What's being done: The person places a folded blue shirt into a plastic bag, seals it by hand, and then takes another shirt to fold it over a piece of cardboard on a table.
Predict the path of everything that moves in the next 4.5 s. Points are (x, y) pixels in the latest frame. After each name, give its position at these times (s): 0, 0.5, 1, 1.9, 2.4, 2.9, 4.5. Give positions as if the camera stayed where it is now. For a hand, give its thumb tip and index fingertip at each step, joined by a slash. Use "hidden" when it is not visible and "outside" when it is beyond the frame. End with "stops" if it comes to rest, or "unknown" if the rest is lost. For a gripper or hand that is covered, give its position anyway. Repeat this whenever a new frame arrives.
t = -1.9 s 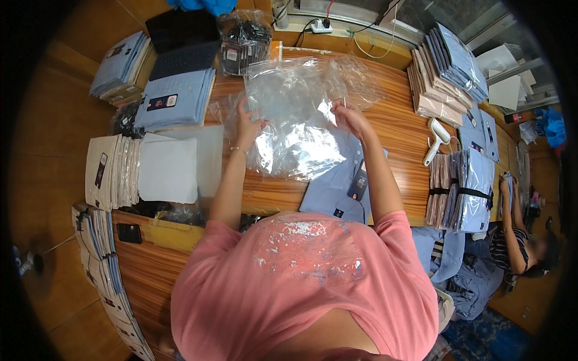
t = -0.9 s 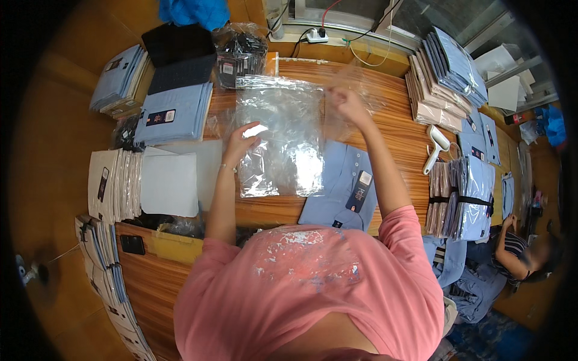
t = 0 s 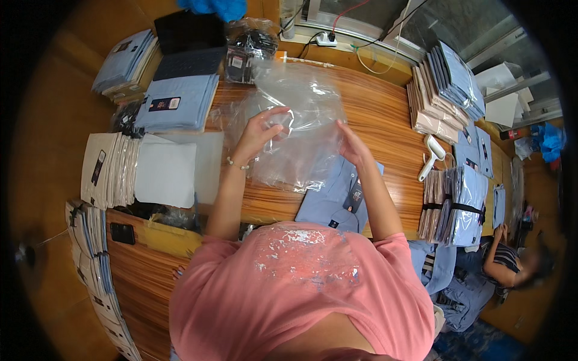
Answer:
stack of clear plastic bags: (291, 135) (278, 140) (278, 144) (281, 141) (278, 140) stops
clear plastic bag: (298, 104) (342, 138) (296, 127) hidden hidden hidden hidden
left hand: (282, 128)/(286, 111) (263, 122)/(254, 109) (288, 139)/(289, 128) (245, 127)/(250, 119) (231, 115)/(238, 108) (298, 143)/(300, 129) (255, 124)/(246, 113)
right hand: (336, 123)/(330, 124) (354, 138)/(356, 130) (322, 136)/(318, 131) (372, 130)/(366, 125) (312, 138)/(311, 134) (309, 135)/(308, 131) (357, 128)/(355, 125)

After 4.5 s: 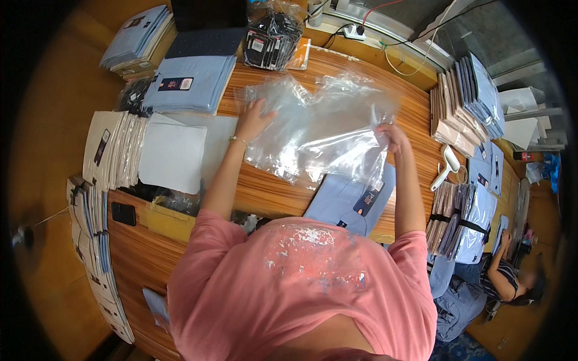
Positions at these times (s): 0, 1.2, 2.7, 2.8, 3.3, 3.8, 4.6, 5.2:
stack of clear plastic bags: (294, 128) (291, 126) (274, 122) (271, 119) (281, 120) (186, 161) (180, 145) (178, 143)
clear plastic bag: hidden hidden hidden hidden hidden hidden (165, 136) (228, 28)
left hand: (271, 111)/(262, 99) (293, 133)/(284, 111) (285, 159)/(275, 135) (286, 159)/(276, 136) (249, 147)/(224, 136) (158, 200)/(169, 181) (176, 168)/(149, 171) (190, 164)/(152, 179)
right hand: (376, 127)/(374, 124) (327, 129)/(325, 125) (280, 111)/(294, 110) (279, 111)/(291, 108) (289, 117)/(287, 116) (171, 158)/(172, 161) (176, 123)/(178, 119) outside

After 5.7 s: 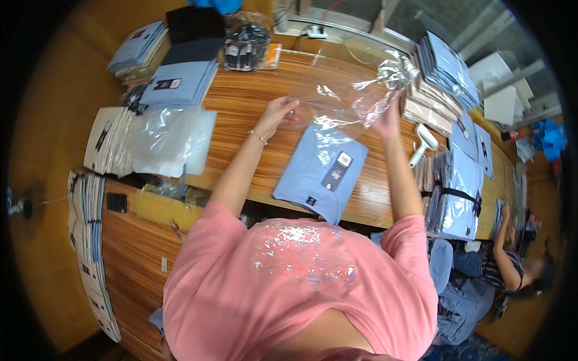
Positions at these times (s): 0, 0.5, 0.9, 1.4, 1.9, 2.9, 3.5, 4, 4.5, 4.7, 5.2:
folded blue shirt with tag: (322, 171) (322, 171) (322, 171) (322, 171) (322, 171) (324, 172) (319, 169) (333, 124) (343, 124) stops
clear plastic bag: (348, 90) (345, 93) (349, 95) (351, 113) (347, 118) (344, 121) (320, 167) (330, 129) (340, 126) stops
left hand: (298, 103)/(297, 104) (338, 122)/(337, 119) (324, 104)/(334, 115) (320, 112)/(324, 113) (317, 118)/(315, 119) (309, 133)/(314, 124) (280, 193)/(284, 183) (316, 159)/(335, 135) (333, 140)/(338, 143) (335, 185)/(342, 189) (334, 148)/(346, 139)
right hand: (401, 91)/(365, 85) (339, 111)/(337, 107) (369, 122)/(363, 116) (370, 145)/(368, 141) (372, 148)/(369, 147) (360, 158)/(357, 154) (330, 220)/(330, 215) (338, 170)/(336, 167) (355, 149)/(361, 142) (367, 155)/(371, 145) (323, 174)/(322, 169)

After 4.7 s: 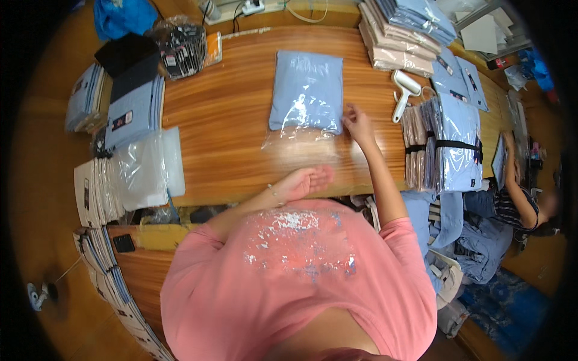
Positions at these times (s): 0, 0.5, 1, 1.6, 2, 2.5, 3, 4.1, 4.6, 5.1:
left hand: (318, 164)/(327, 165) (308, 122)/(318, 108) stops
right hand: (346, 119)/(347, 107) (304, 152)/(302, 147) (298, 155)/(297, 152) (298, 163)/(296, 158) (299, 171)/(297, 168) (280, 159)/(285, 143) (276, 161)/(276, 159) (327, 166)/(327, 162) (328, 177)/(327, 172) (346, 145)/(341, 139)

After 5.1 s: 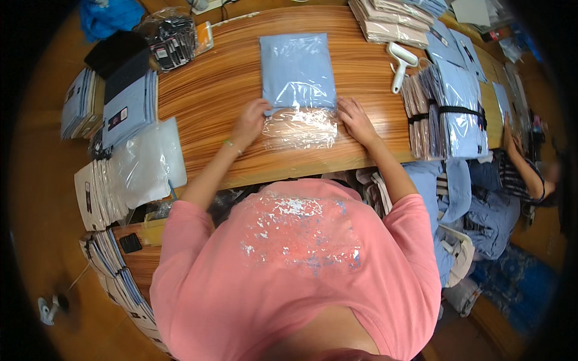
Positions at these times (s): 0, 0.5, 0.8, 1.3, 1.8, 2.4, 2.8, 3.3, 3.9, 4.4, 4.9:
folded blue shirt with tag: (297, 73) (295, 73) (295, 72) (296, 69) (301, 65) (299, 64) (299, 62) (300, 64) (299, 41) (296, 77) (291, 77)
clear plastic bag: (298, 85) (295, 84) (296, 81) (296, 71) (301, 66) (299, 65) (299, 62) (300, 64) (299, 41) (296, 77) (291, 77)
left hand: (267, 118)/(271, 113) (262, 120)/(261, 116) (267, 117)/(266, 114) (262, 84)/(264, 86) (269, 67)/(269, 71) (271, 69)/(268, 70) (271, 73)/(270, 64) (266, 79)/(262, 67) (275, 64)/(271, 50) (287, 49)/(279, 40) (300, 57)/(291, 48)
right hand: (345, 119)/(340, 113) (338, 121)/(335, 116) (334, 119)/(334, 114) (334, 81)/(336, 86) (334, 79)/(332, 81) (333, 73)/(334, 74) (331, 73)/(334, 68) (330, 81)/(336, 68) (333, 58)/(329, 47) (306, 46)/(308, 35) (300, 54)/(302, 48)

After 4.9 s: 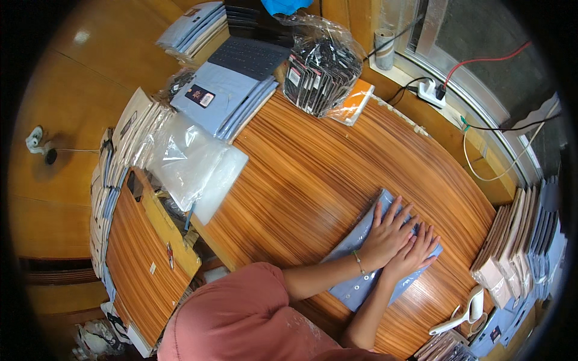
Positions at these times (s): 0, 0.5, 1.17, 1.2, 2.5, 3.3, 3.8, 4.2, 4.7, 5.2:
folded blue shirt with tag: (381, 253) (384, 255) (347, 279) (344, 280) outside (177, 24) (189, 20) (189, 20) hidden hidden
clear plastic bag: (381, 253) (384, 255) (347, 279) (344, 280) outside (177, 24) (189, 20) (189, 20) hidden hidden
left hand: (411, 237)/(415, 217) (411, 235)/(416, 215) (371, 254)/(376, 236) (367, 252)/(371, 235) (157, 183)/(146, 167) (184, 34)/(178, 29) (198, 29)/(178, 23) outside unknown
right hand: (414, 235)/(423, 224) (413, 233)/(420, 222) (381, 253)/(395, 241) (380, 253)/(396, 240) (160, 16)/(169, 9) (227, 144)/(226, 133) (309, 247)/(320, 232) (294, 245)/(308, 230) outside outside

